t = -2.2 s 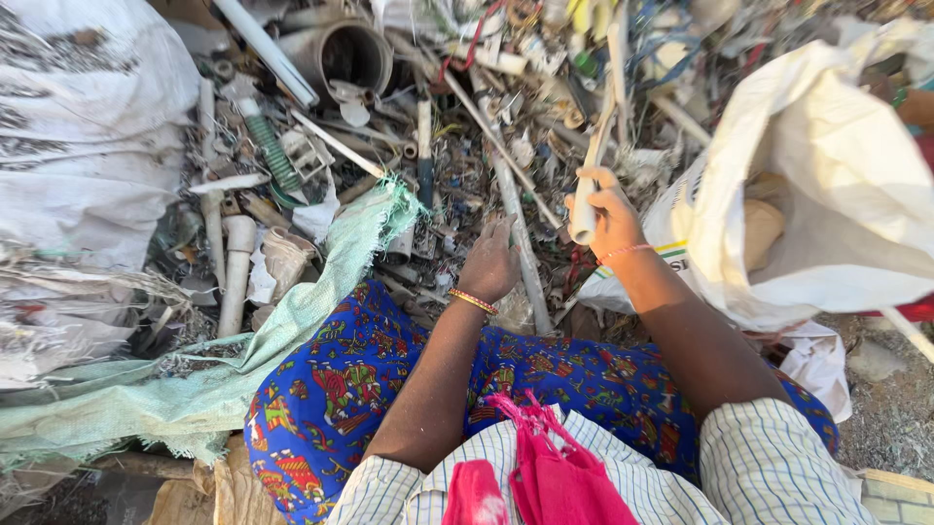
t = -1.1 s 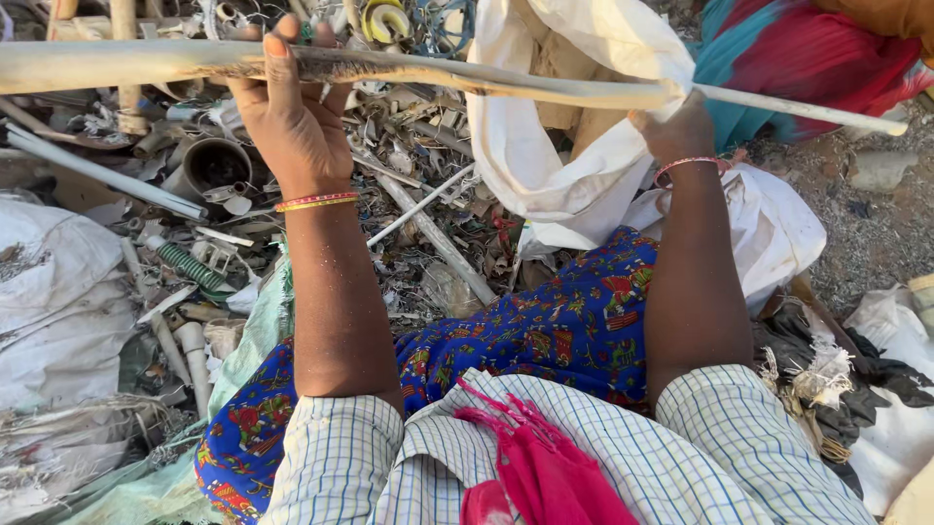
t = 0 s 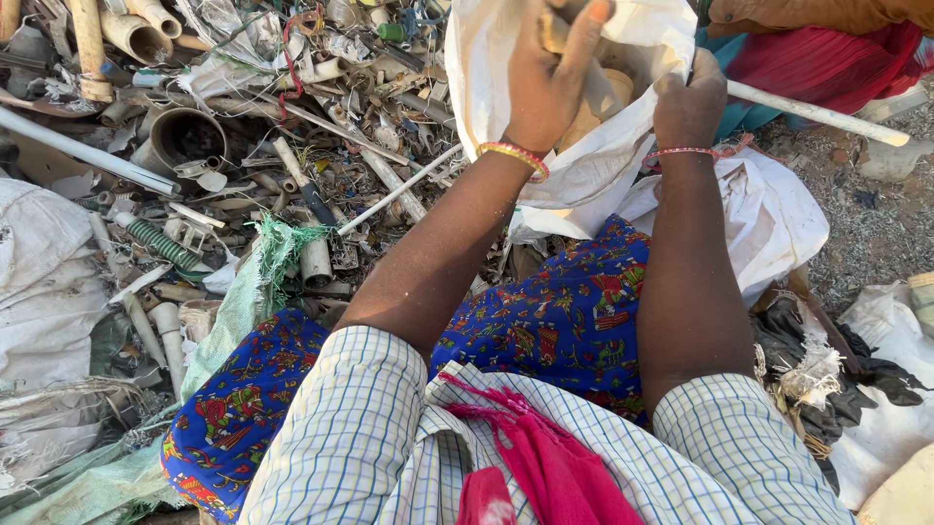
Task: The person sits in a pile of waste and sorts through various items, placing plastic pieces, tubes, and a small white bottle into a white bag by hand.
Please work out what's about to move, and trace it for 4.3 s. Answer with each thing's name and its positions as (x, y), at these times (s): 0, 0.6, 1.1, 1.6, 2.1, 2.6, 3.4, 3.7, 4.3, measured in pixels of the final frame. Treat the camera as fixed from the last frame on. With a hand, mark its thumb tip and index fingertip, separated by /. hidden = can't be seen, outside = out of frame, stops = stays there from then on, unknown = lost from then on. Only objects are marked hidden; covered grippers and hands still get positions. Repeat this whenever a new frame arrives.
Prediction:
long cream pipe with a scorch mark: (581, 61) (615, 59) hidden hidden hidden hidden hidden hidden hidden
white woven sack with yellow and green stripes: (576, 117) (594, 136) (550, 126) (485, 134) stops
thin white tube: (401, 190) (401, 190) (401, 190) (401, 190) (401, 190) (401, 190) (434, 183) (404, 185) (343, 174)
left hand: (602, 23)/(583, 14) (659, 69)/(651, 51) (633, 167)/(592, 113) (373, 260)/(357, 254) (332, 260)/(320, 264) (344, 266)/(327, 266) (405, 221)/(393, 214) (361, 227)/(355, 233) (340, 274)/(343, 274)
right hand: (672, 75)/(674, 56) (699, 83)/(694, 53) (667, 105)/(661, 91) unknown

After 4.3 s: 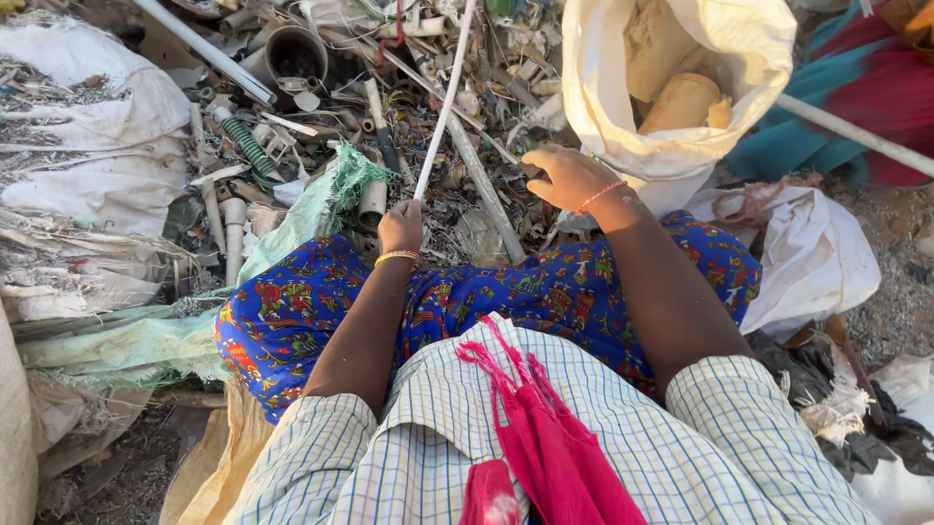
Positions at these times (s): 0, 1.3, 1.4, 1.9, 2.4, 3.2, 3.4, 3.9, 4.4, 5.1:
white woven sack with yellow and green stripes: (674, 95) (697, 98) (702, 101) (737, 100) (710, 110) (669, 108) (678, 115) stops
thin white tube: (447, 102) (810, 69) (859, 65) (683, 53) (689, 73) (680, 99) hidden hidden hidden hidden
flat white plastic strip: (289, 124) (289, 124) (289, 124) (289, 124) (289, 124) (293, 120) (294, 119) (297, 117) (448, 105) (471, 148)
left hand: (414, 200)/(414, 203) (632, 85)/(593, 80) (624, 90)/(598, 78) (658, 100)/(647, 72) (640, 83)/(622, 42) (603, 78)/(578, 43) (475, 91)/(458, 62) (339, 125)/(328, 131) (552, 194)/(547, 193) (266, 144)/(250, 134)

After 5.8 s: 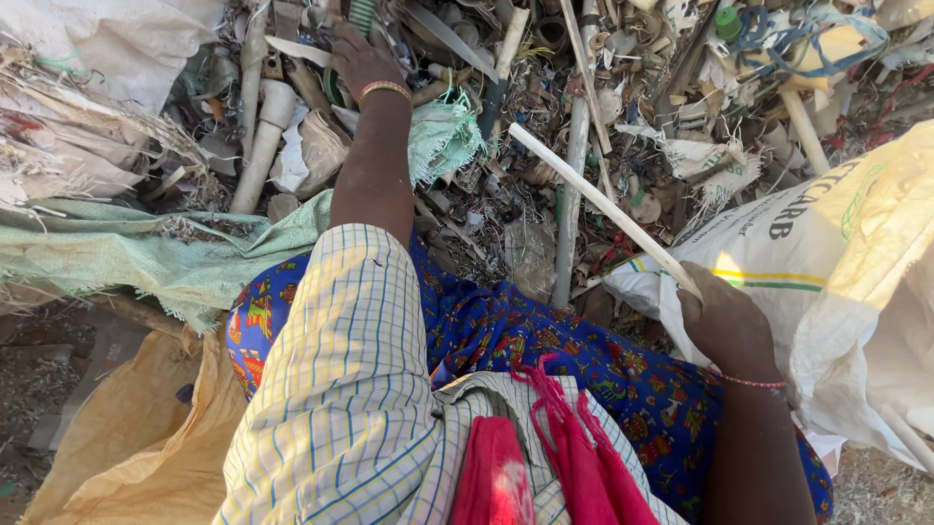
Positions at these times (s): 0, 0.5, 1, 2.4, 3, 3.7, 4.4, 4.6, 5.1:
white woven sack with yellow and green stripes: (825, 277) (825, 277) (825, 277) (825, 277) (825, 277) (796, 293) (854, 319) (788, 301) (788, 301)
flat white plastic strip: (604, 207) (708, 192) (710, 205) (705, 259) (911, 331) hidden hidden (897, 328) (897, 328)
green ribbed hose piece: (360, 15) (537, 91) (602, 234) (619, 270) (801, 322) hidden hidden hidden hidden
off-white plastic switch box: hidden (568, 140) (615, 260) (682, 292) (924, 353) hidden hidden hidden hidden
left hand: (378, 51)/(363, 24) (594, 161)/(563, 119) (599, 259)/(622, 233) (623, 280)/(641, 265) (808, 356)/(828, 323) (843, 311)/(826, 234) (868, 377)/(919, 321) (831, 376)/(847, 311) (552, 236)/(533, 209)
right hand: (682, 292)/(686, 266) (729, 314)/(738, 296) (697, 314)/(705, 310) (680, 311)/(710, 305) (883, 403)/outside unknown

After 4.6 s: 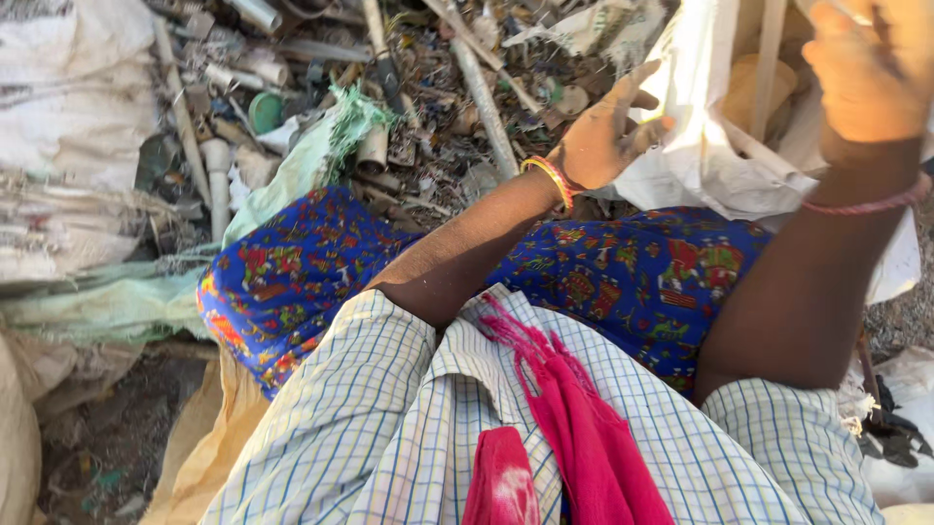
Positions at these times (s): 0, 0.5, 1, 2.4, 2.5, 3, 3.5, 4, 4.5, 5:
left hand: (655, 131)/(643, 70) (439, 160)/(421, 148) (387, 161)/(379, 164) (485, 254)/(475, 240) (492, 274)/(484, 253) (511, 299)/(506, 281) (521, 282)/(516, 265) (402, 211)/(401, 193) (365, 201)/(361, 192) (371, 202)/(364, 193)
right hand: (822, 45)/(822, 20) (522, 165)/(518, 142) (523, 182)/(526, 158) (542, 205)/(540, 179) (541, 218)/(538, 190) (550, 247)/(547, 219) (535, 238)/(534, 213) (533, 181)/(523, 172) (485, 198)/(473, 186) (436, 208)/(426, 193)

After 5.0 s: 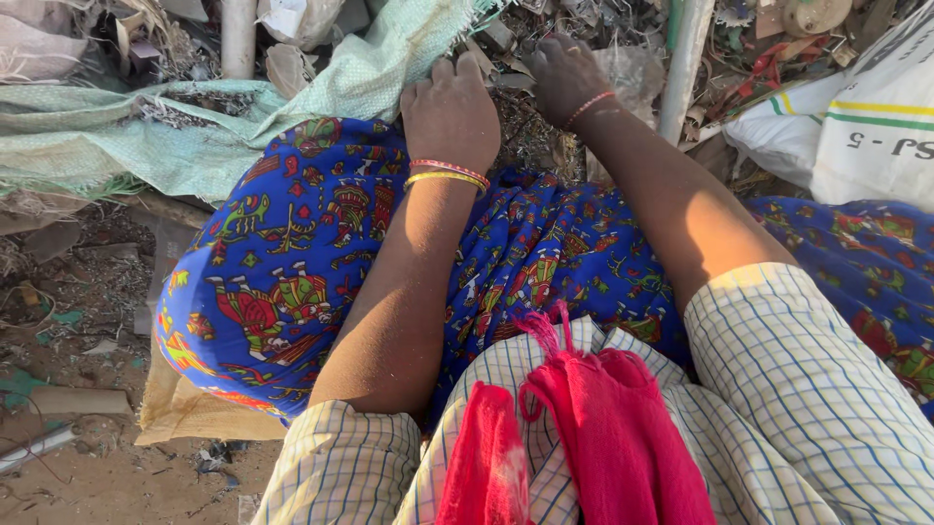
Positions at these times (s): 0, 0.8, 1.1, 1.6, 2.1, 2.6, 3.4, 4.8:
left hand: (473, 88)/(465, 64) (471, 108)/(466, 91) (469, 112)/(464, 95) (477, 115)/(472, 98) (515, 158)/(512, 143) (577, 257)/(578, 231) (519, 39)/(505, 37) (638, 126)/(628, 128)
right hand: (543, 87)/(535, 56) (485, 62)/(498, 56) (542, 98)/(549, 85) (611, 165)/(599, 122) (654, 142)/(654, 104) (672, 200)/(682, 155) (642, 178)/(650, 144) (698, 181)/(700, 165)

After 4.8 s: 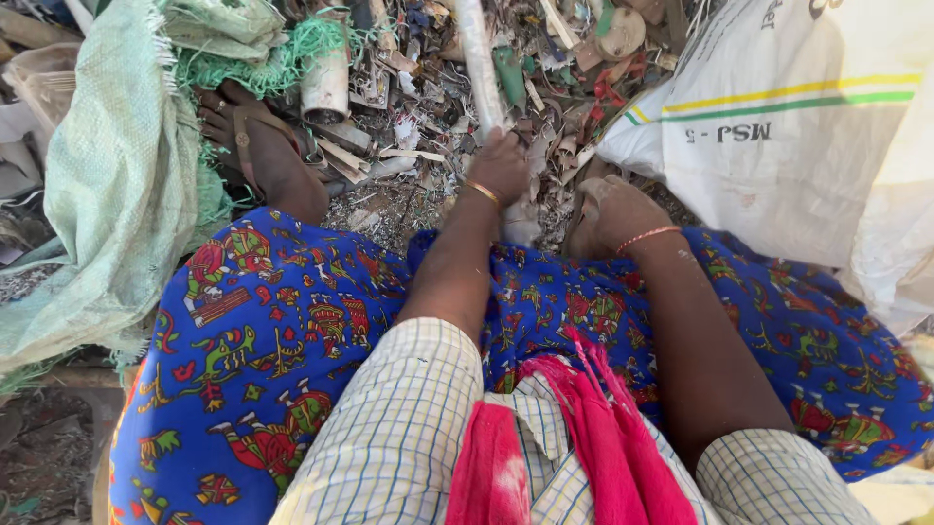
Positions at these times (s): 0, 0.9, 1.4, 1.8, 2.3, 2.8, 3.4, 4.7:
small white bottle: (620, 32) (616, 39) (590, 111) (794, 204) (714, 204) (709, 154) (662, 181) (648, 140)
left hand: (524, 169)/(517, 172) (538, 205)/(537, 164) (540, 179)/(545, 157) (608, 57)/(596, 49) (643, 83)/(634, 67) (625, 83)/(645, 45) (600, 61)/(612, 59) (562, 66)/(569, 57)
right hand: (587, 206)/(584, 191) (596, 82)/(621, 26) (579, 118)/(610, 97) (708, 181)/(741, 130) (732, 158)/(686, 111) (686, 82)/(617, 107) (608, 168)/(615, 117) (616, 152)/(663, 72)

